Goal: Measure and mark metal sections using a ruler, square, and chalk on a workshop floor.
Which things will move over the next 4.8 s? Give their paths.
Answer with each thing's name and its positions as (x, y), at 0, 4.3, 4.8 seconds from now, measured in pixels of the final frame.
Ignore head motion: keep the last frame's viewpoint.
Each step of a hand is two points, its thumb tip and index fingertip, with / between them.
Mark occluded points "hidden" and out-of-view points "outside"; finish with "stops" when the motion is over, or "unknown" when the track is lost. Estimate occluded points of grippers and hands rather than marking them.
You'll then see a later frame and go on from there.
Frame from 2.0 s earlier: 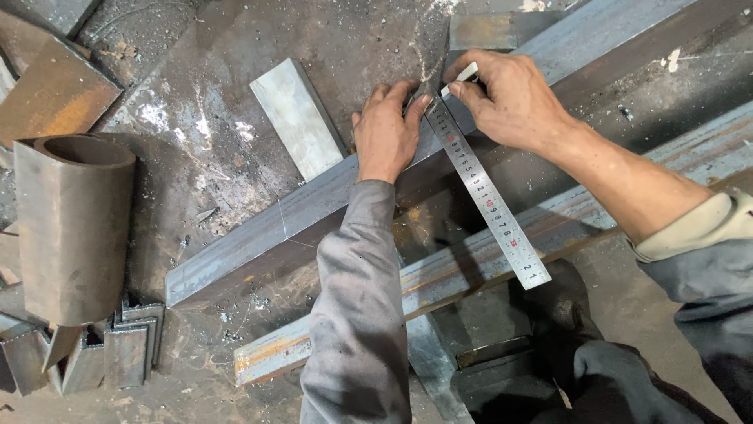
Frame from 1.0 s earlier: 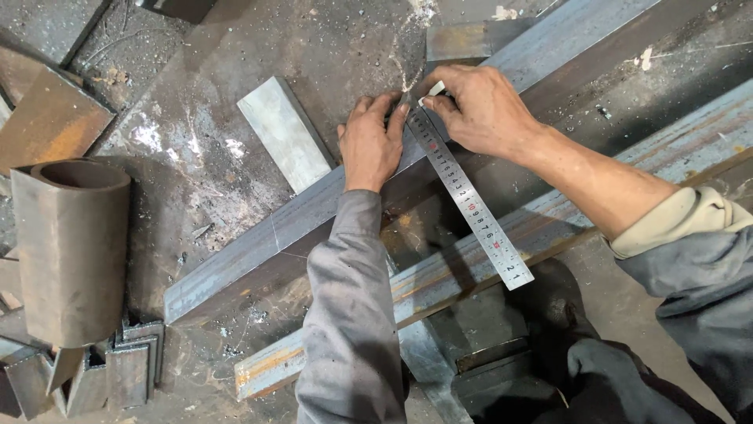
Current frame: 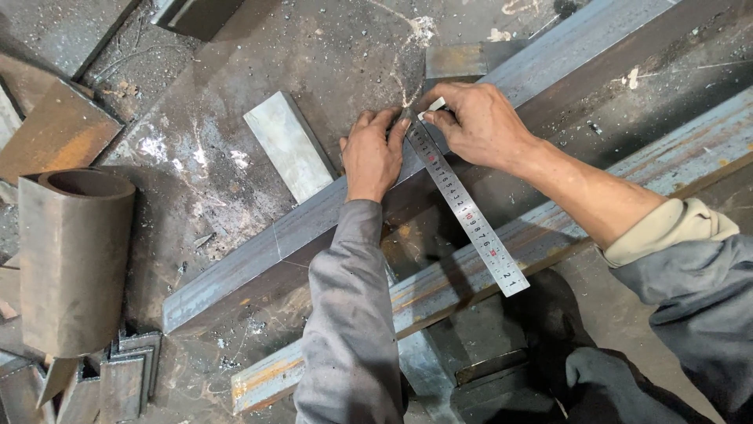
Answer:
white chalk stick: (433, 107) hidden outside

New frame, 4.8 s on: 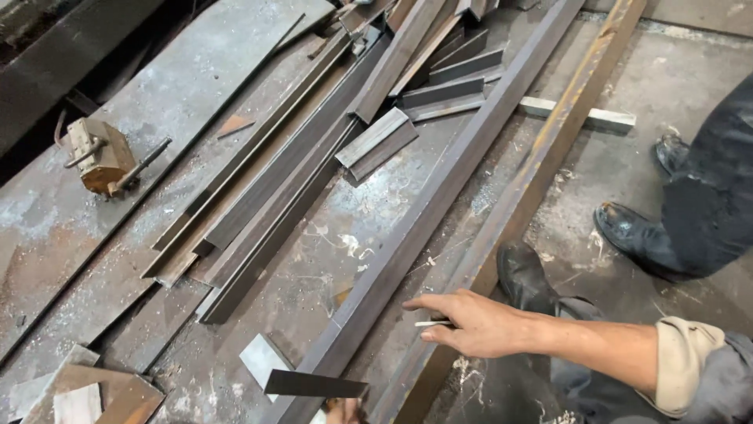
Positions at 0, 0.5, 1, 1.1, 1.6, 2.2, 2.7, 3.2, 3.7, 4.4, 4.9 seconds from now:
steel try square with ruler blade: hidden hidden hidden outside outside (433, 421) outside (435, 423) (438, 414) stops
white chalk stick: (433, 323) (462, 306) (467, 365) (464, 365) (490, 307) (384, 340) (405, 340) (449, 190) (406, 351) (394, 359) (392, 362)
right hand: (422, 335)/(404, 307) (456, 320)/(440, 281) (468, 370)/(467, 357) (471, 375)/(474, 361) (485, 323)/(485, 316) (383, 345)/(385, 343) (411, 329)/(413, 331) (451, 188)/(450, 187) (405, 353)/(405, 347) (393, 362)/(393, 355) (389, 366)/(388, 358)

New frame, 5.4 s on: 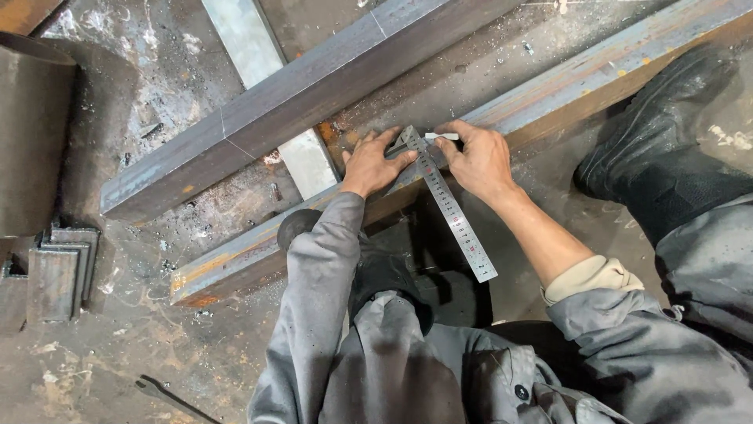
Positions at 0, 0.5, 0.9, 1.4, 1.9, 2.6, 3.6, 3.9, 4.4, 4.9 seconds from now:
steel try square with ruler blade: (447, 205) (449, 204) (449, 202) (450, 204) (451, 203) (450, 203) (450, 146) (345, 81) (404, 154) (405, 147)
white chalk stick: (441, 137) (439, 135) (434, 134) (434, 137) (435, 136) (432, 137) (585, 144) (510, 204) (452, 226) (452, 210)
left hand: (418, 156)/(398, 127) (418, 157)/(399, 128) (417, 157)/(398, 127) (418, 158)/(399, 129) (418, 158)/(399, 128) (418, 160)/(400, 130) (377, 122)/(367, 101) (402, 148)/(395, 147) (431, 230)/(421, 216) (434, 183)/(416, 177)
right hand: (438, 139)/(440, 129) (434, 141)/(435, 128) (432, 140)/(434, 128) (431, 141)/(433, 130) (432, 141)/(435, 131) (428, 142)/(430, 131) (598, 122)/(590, 135) (499, 179)/(489, 181) (438, 219)/(431, 214) (438, 205)/(431, 206)

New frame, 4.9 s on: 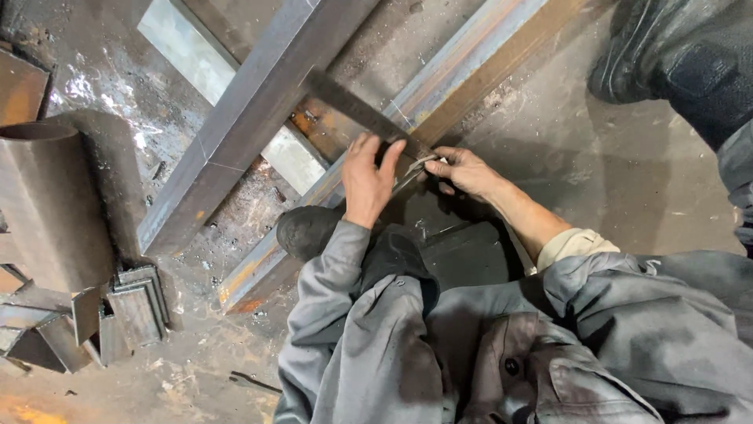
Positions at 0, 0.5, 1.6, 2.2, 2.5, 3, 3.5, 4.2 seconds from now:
white chalk stick: (445, 167) (447, 167) (453, 157) (450, 155) (452, 155) (480, 134) (446, 139) (432, 147)
left hand: (405, 148)/(386, 147) (402, 139)/(390, 141) (402, 138)/(389, 139) (401, 138)/(389, 141) (401, 138)/(390, 140) (404, 138)/(392, 141) stops
right hand: (427, 167)/(422, 168) (427, 162)/(423, 166) (433, 157)/(432, 155) (432, 155)/(429, 154) (435, 156)/(435, 152) (467, 113)/(473, 120) (452, 147)/(448, 133) (443, 162)/(444, 153)

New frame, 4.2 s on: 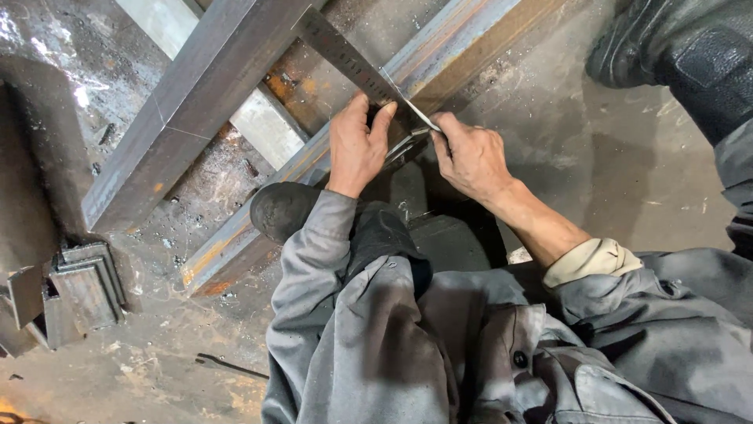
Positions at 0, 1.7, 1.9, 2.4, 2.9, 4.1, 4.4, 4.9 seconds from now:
steel try square with ruler blade: (360, 72) hidden outside outside outside outside outside outside
white chalk stick: (424, 117) hidden outside (706, 5) outside outside outside outside

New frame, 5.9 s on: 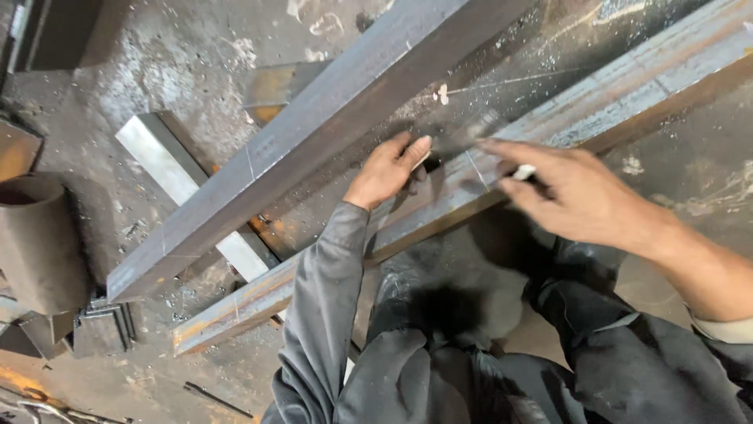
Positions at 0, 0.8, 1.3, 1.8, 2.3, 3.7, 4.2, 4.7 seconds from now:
steel try square with ruler blade: (459, 132) (388, 34) (376, 28) (372, 23) (374, 18) (371, 23) (418, 47) (420, 25)
white chalk stick: (524, 172) (413, 13) (493, 54) (462, 79) (441, 71) (450, 98) (456, 44) (456, 27)
left hand: (423, 143)/(411, 141) (390, 140)/(395, 131) (384, 133)/(395, 128) (386, 132)/(397, 128) (387, 130)/(398, 126) (386, 130)/(397, 124) (397, 146)/(403, 138) (341, 95)/(337, 71)
right hand: (513, 180)/(492, 142) (396, 39)/(403, 41) (483, 31)/(474, 44) (471, 84)/(471, 73) (448, 92)/(456, 80) (468, 111)/(471, 107) (453, 67)/(460, 32) (443, 50)/outside

